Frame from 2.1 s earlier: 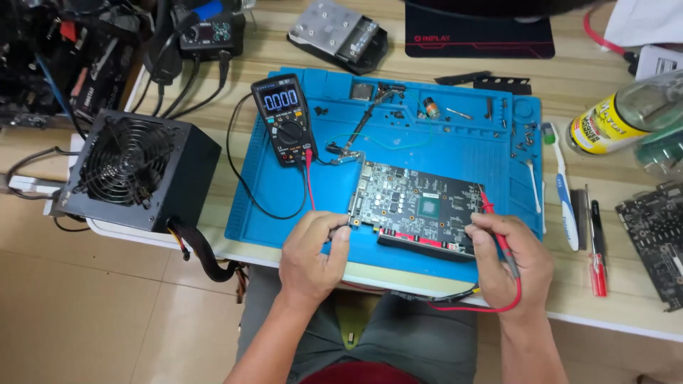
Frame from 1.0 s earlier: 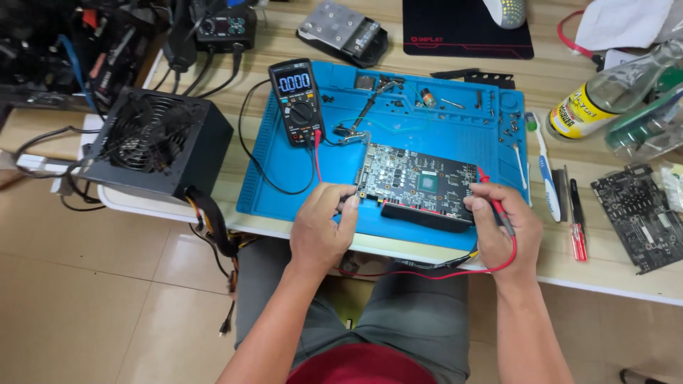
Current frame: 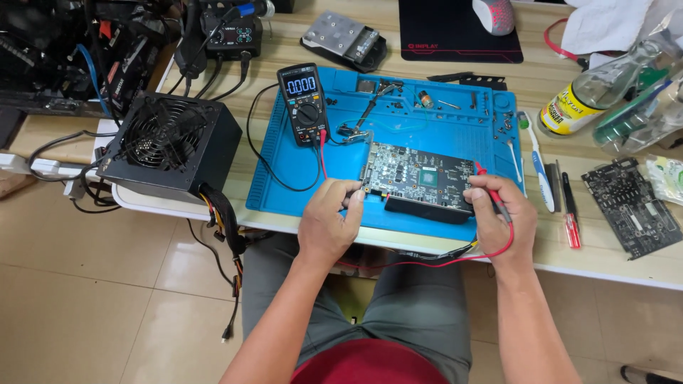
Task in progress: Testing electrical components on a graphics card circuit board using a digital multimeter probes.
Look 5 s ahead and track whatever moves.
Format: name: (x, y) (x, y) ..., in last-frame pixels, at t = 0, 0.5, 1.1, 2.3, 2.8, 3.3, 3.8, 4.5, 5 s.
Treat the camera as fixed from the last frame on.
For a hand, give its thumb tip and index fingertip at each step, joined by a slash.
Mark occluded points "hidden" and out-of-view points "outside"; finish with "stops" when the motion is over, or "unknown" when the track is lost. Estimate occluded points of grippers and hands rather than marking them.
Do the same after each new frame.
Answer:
graphics card on red riser board: (420, 181) (420, 179) (421, 180) (431, 184) (432, 186) (433, 186) (424, 187) (414, 178) (409, 173)
red multimeter probe: (492, 192) (487, 193) (470, 170) (503, 174) (507, 181) (510, 187) (503, 199) (494, 201) (484, 196)
left hand: (360, 193)/(361, 186) (365, 173)/(360, 170) (368, 196)/(363, 171) (364, 200)/(363, 172) (366, 198)/(364, 173) (362, 199)/(361, 174) (361, 202)/(356, 178) (352, 194)/(346, 173) (348, 187)/(341, 165)
right hand: (478, 188)/(471, 181) (472, 186)/(464, 182) (431, 234)/(454, 155) (444, 231)/(500, 159) (450, 227)/(503, 166) (441, 248)/(509, 171) (441, 239)/(488, 197) (439, 228)/(480, 201) (433, 220)/(467, 193)

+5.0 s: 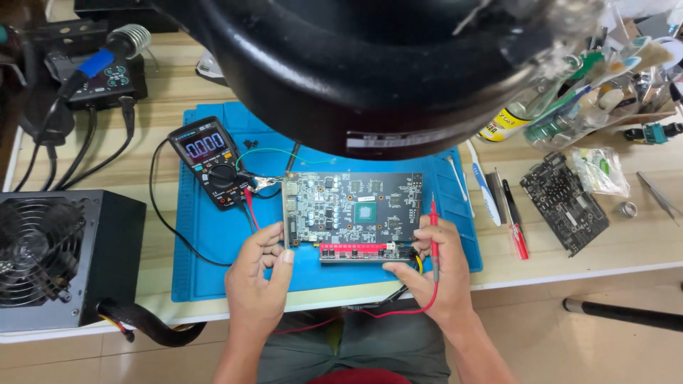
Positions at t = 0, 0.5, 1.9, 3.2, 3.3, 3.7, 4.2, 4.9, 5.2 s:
graphics card on red riser board: (353, 213) (357, 211) (364, 213) (373, 204) (373, 204) (373, 204) (367, 209) (359, 220) (355, 221)
red multimeter probe: (434, 234) (433, 242) (447, 254) (462, 236) (463, 236) (456, 238) (447, 242) (452, 245) (445, 213)
left hand: (289, 254)/(276, 225) (322, 371)/(321, 371) (272, 328)/(276, 318) (254, 370)/(246, 347) (255, 377)/(244, 352) (327, 351)/(326, 317) (308, 238)/(308, 223) (311, 248)/(306, 239) (305, 243)/(307, 245)
right hand: (387, 268)/(416, 232) (389, 265)/(416, 243) (420, 260)/(429, 257) (434, 238)/(446, 231) (437, 236)/(445, 231) (436, 242)/(439, 229) (422, 250)/(430, 236) (433, 259)/(434, 235) (435, 218)/(430, 202)

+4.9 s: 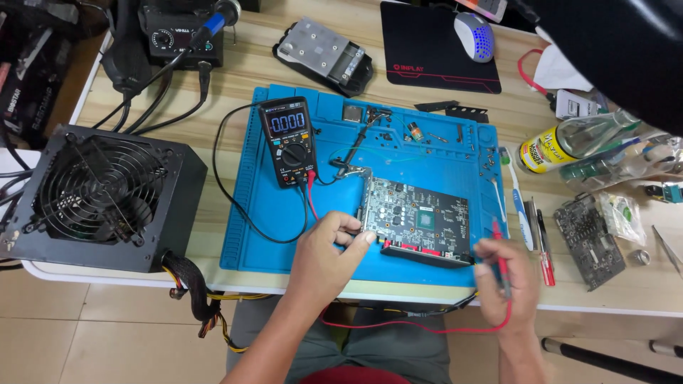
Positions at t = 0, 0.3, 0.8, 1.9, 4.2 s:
red multimeter probe: (501, 256) (516, 221) (403, 184) (394, 187) (395, 187)
left hand: (370, 235)/(361, 228) (367, 230)/(363, 233) (356, 231)/(355, 227) (355, 232)/(356, 230) unknown
right hand: (480, 266)/(483, 244) (506, 225)/(501, 209) (397, 192)/(394, 182) (388, 191)/(383, 183) (389, 195)/(383, 181)

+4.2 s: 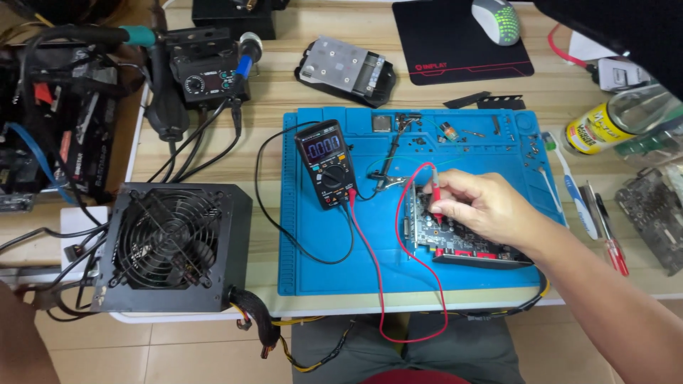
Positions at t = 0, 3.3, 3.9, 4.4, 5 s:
red multimeter probe: (437, 196) (493, 192) (485, 205) (495, 219) (491, 221)
right hand: (432, 205)/(423, 192) (488, 196)/(484, 184) (488, 213)/(475, 201) (495, 228)/(484, 211) (494, 228)/(484, 214)

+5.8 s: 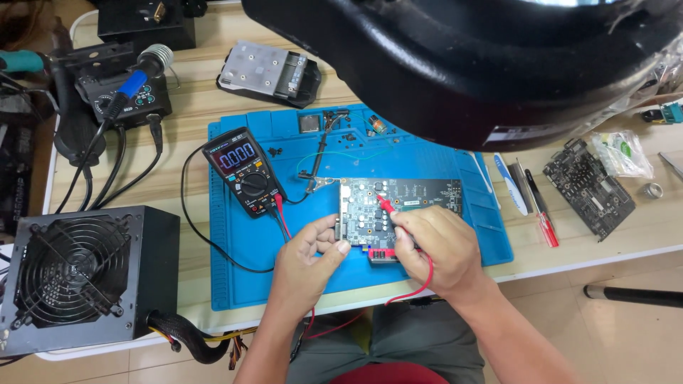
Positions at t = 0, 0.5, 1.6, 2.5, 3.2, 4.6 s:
red multimeter probe: (396, 219) (393, 217) (389, 216) (381, 198) (381, 197) (451, 205)
right hand: (403, 227)/(396, 222) (397, 227)/(391, 218) (390, 224)/(384, 218) (386, 188)/(381, 201) (388, 187)/(381, 202) (451, 214)/(441, 203)

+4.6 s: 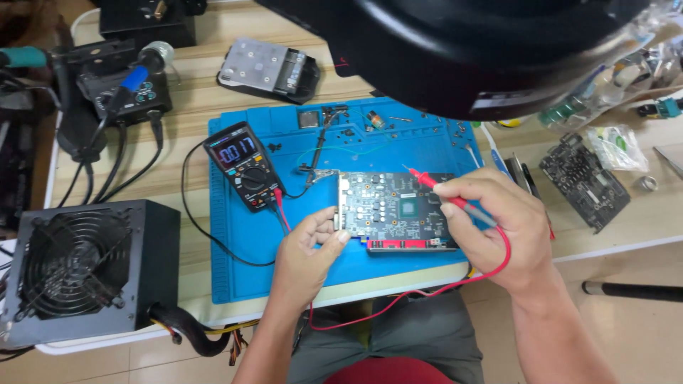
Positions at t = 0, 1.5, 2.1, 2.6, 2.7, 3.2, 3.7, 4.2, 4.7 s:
graphics card on red riser board: (398, 209) (380, 205) stops
red multimeter probe: (448, 195) (486, 223) (480, 222) (479, 226) (479, 226) (479, 224) (484, 222) (483, 225) (478, 225)
right hand: (448, 204)/(438, 193) (474, 218)/(466, 218) (470, 217)/(462, 217) (467, 219)/(463, 223) (467, 218)/(463, 221) (467, 218)/(463, 220) (474, 216)/(468, 217) (470, 218)/(461, 220) (467, 219)/(459, 220)

